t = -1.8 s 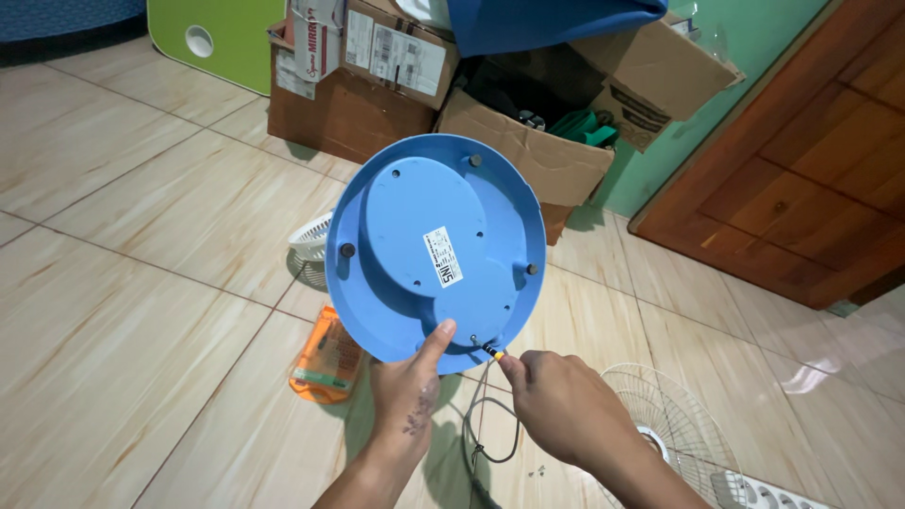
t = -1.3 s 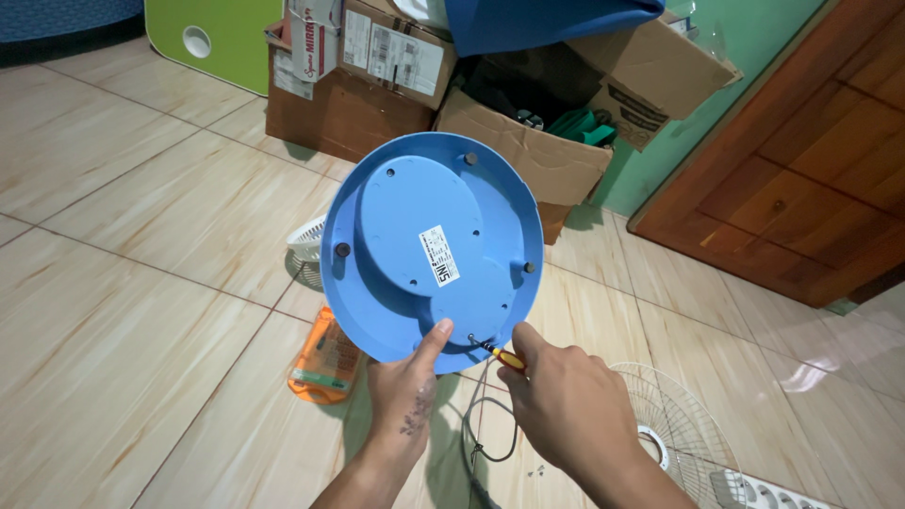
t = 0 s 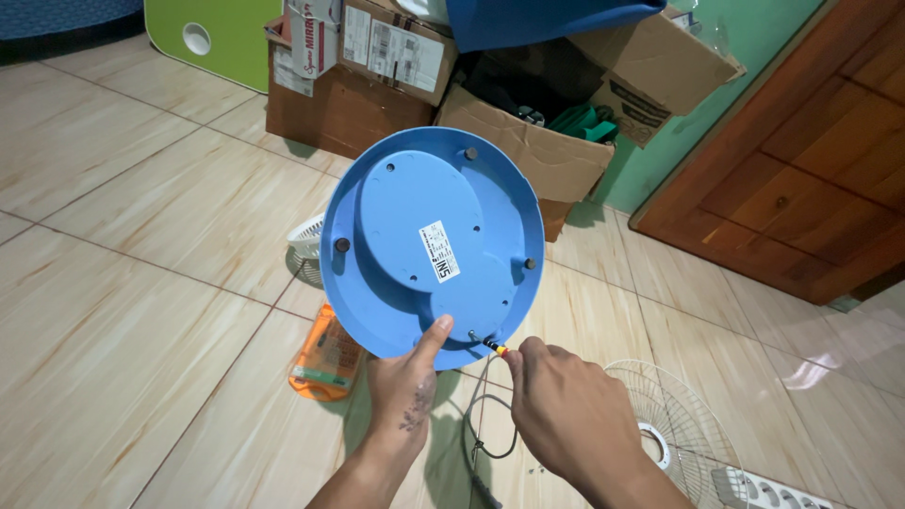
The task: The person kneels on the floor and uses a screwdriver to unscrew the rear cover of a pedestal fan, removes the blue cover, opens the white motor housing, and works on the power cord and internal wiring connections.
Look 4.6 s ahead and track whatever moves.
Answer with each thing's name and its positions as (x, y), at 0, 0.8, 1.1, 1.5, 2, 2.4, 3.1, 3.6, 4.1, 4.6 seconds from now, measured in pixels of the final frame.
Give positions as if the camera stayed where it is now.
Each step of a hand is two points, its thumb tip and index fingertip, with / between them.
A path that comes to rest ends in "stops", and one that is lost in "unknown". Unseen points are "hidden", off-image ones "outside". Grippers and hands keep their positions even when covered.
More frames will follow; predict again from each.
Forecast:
blue electric fan with round base: (431, 249) (428, 248) (427, 248) (427, 249) (427, 247) (427, 249) (422, 254) (415, 256) (394, 250) (382, 247)
yellow and red screwdriver: (502, 351) (505, 365) (496, 358) (504, 367) (507, 362) (516, 361) (546, 333) (571, 376) (591, 463) (576, 495)
small metal screw: (471, 334) (468, 335) (467, 335) (467, 335) (467, 333) (471, 335) (495, 302) (523, 339) (550, 422) (552, 467)
left hand: (445, 321)/(434, 306) (441, 319)/(431, 303) (440, 319)/(429, 305) (440, 320)/(428, 304) (440, 319)/(428, 302) (441, 321)/(428, 305) (437, 328)/(418, 304) (430, 331)/(414, 309) (418, 349)/(390, 317) (407, 362)/(371, 323)
right hand: (510, 354)/(532, 377) (494, 373)/(522, 371) (501, 360)/(519, 385) (499, 373)/(524, 383) (501, 369)/(528, 379) (511, 370)/(535, 375) (533, 340)/(563, 352) (559, 385)/(584, 385) (583, 468)/(599, 464) outside/(576, 494)

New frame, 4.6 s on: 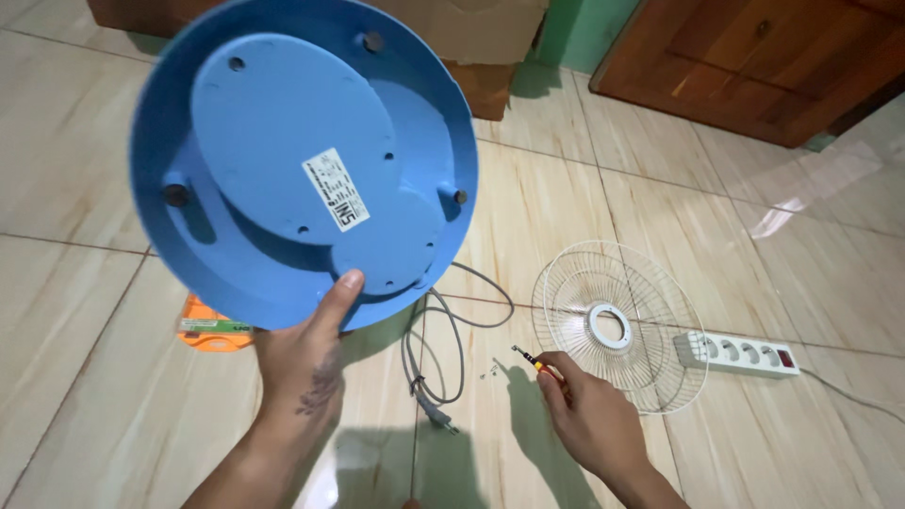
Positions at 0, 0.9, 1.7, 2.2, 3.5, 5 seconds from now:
blue electric fan with round base: (304, 163) (281, 173) (289, 167) (293, 171) (316, 177) (356, 185)
yellow and red screwdriver: (540, 366) (523, 386) (518, 376) (514, 369) (521, 308) (431, 200)
small metal screw: (515, 348) (503, 372) (498, 369) (496, 371) (496, 371) hidden
left hand: (354, 278)/(314, 244) (345, 291)/(311, 255) (348, 288)/(309, 251) (349, 291)/(315, 258) (358, 278)/(333, 251) (339, 252)/(273, 229)
right hand: (542, 378)/(541, 365) (526, 398)/(517, 376) (518, 385)/(507, 368) (507, 371)/(506, 368) (511, 303)/(510, 282) (420, 200)/(422, 178)

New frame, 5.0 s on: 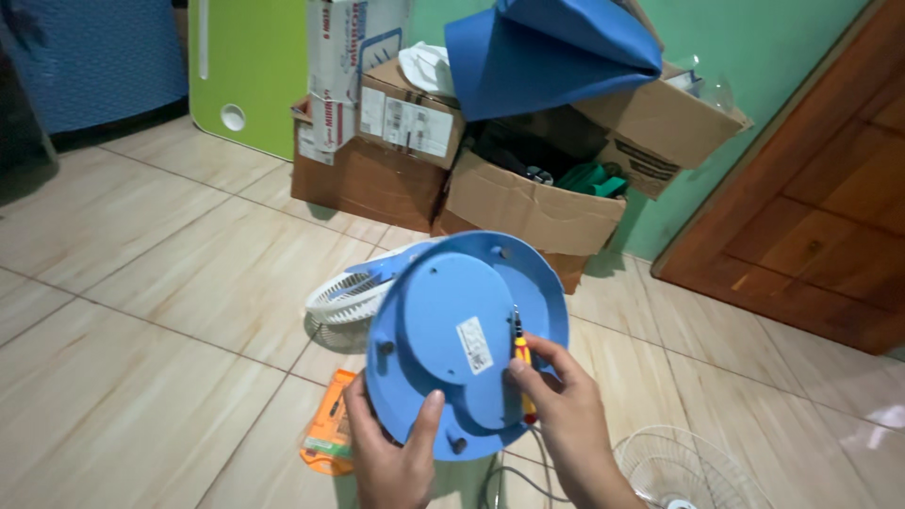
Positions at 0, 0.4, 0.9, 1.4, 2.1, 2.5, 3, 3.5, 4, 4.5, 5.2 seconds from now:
blue electric fan with round base: (460, 336) (459, 354) (462, 355) (465, 360) (474, 359) (477, 360) (478, 363) (473, 356) (469, 353) stops
yellow and red screwdriver: (522, 362) (526, 377) (535, 370) (502, 352) (489, 353) (494, 356) (516, 370) (488, 340) (492, 343) (508, 354) (480, 328)
left hand: (435, 395)/(382, 361) (428, 365)/(400, 334) (426, 356)/(398, 319) (442, 358)/(414, 331) (454, 357)/(421, 329) (459, 360)/(430, 332) (465, 362)/(435, 335) (455, 358)/(423, 330) (456, 357)/(424, 327) (455, 356)/(422, 327) (447, 353)/(414, 325)
right hand: (513, 361)/(515, 340) (517, 375)/(518, 361) (527, 374)/(532, 356) (502, 366)/(486, 358) (491, 364)/(479, 381) (488, 365)/(484, 398) (522, 348)/(505, 383) (500, 334)/(491, 363) (517, 369)/(509, 341) (511, 337)/(504, 365) (480, 337)/(499, 345)

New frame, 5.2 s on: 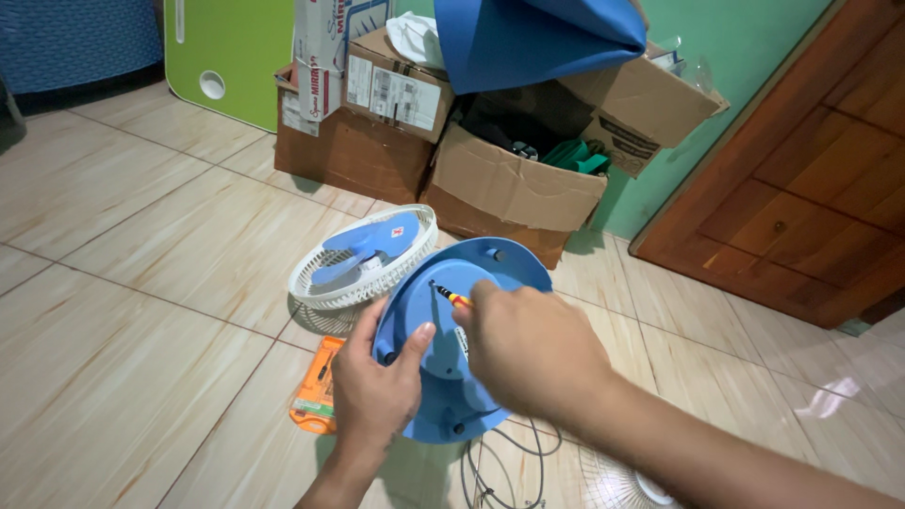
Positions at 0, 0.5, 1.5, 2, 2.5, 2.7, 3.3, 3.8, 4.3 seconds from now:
right hand: (461, 310)/(479, 318) (476, 305)/(474, 351) (491, 338)/(501, 322) (472, 299)/(468, 335) (459, 299)/(470, 345) (472, 326)/(490, 325) (465, 290)/(491, 338) (462, 307)/(496, 331) (468, 298)/(486, 324)

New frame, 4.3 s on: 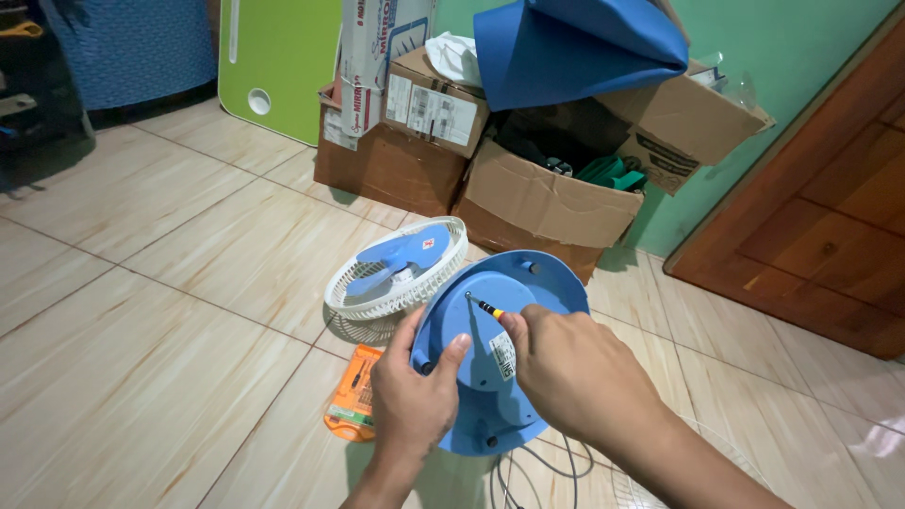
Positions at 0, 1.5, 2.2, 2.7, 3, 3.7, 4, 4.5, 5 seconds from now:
yellow and red screwdriver: (498, 314) (522, 328) (509, 321) (512, 322) (514, 323) (520, 323) (530, 314) (559, 309) (603, 342)
small metal screw: (468, 294) (475, 300) (476, 298) (479, 298) (478, 298) (484, 301) (495, 294) (524, 286) (580, 318)
right hand: (506, 313)/(521, 340) (516, 343)/(534, 316) (513, 324)/(526, 339) (519, 326)/(530, 342) (521, 326)/(531, 342) (524, 325)/(538, 340) (530, 316)/(544, 334) (563, 308)/(567, 324) (607, 344)/(612, 357)

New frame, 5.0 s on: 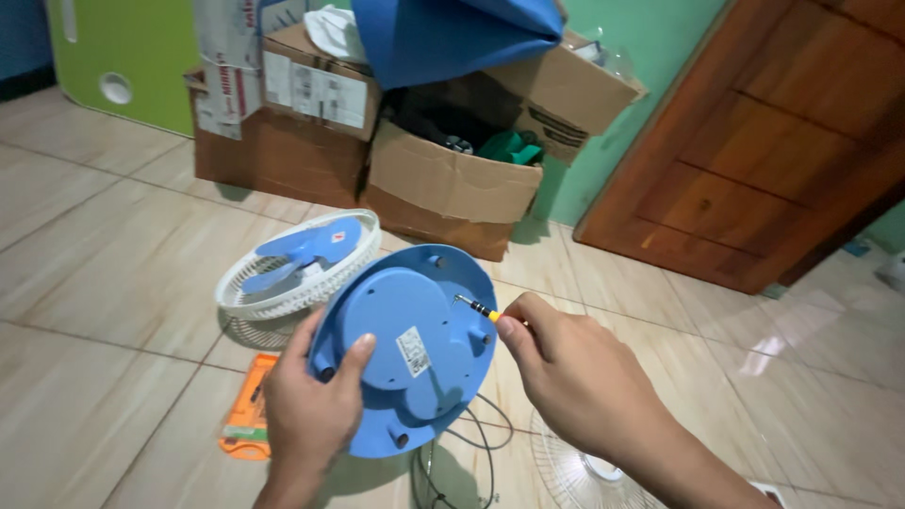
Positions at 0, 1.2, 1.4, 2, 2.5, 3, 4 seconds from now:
yellow and red screwdriver: (495, 317) (561, 470) (553, 488) outside outside outside outside
small metal screw: (458, 298) (529, 448) (521, 467) (504, 501) outside outside (494, 506)
left hand: (370, 338)/(330, 309) (350, 343)/(321, 308) stops
right hand: (496, 318)/(506, 329) (566, 474)/(571, 482) (557, 495)/(562, 499) outside outside outside (500, 507)/(490, 501)

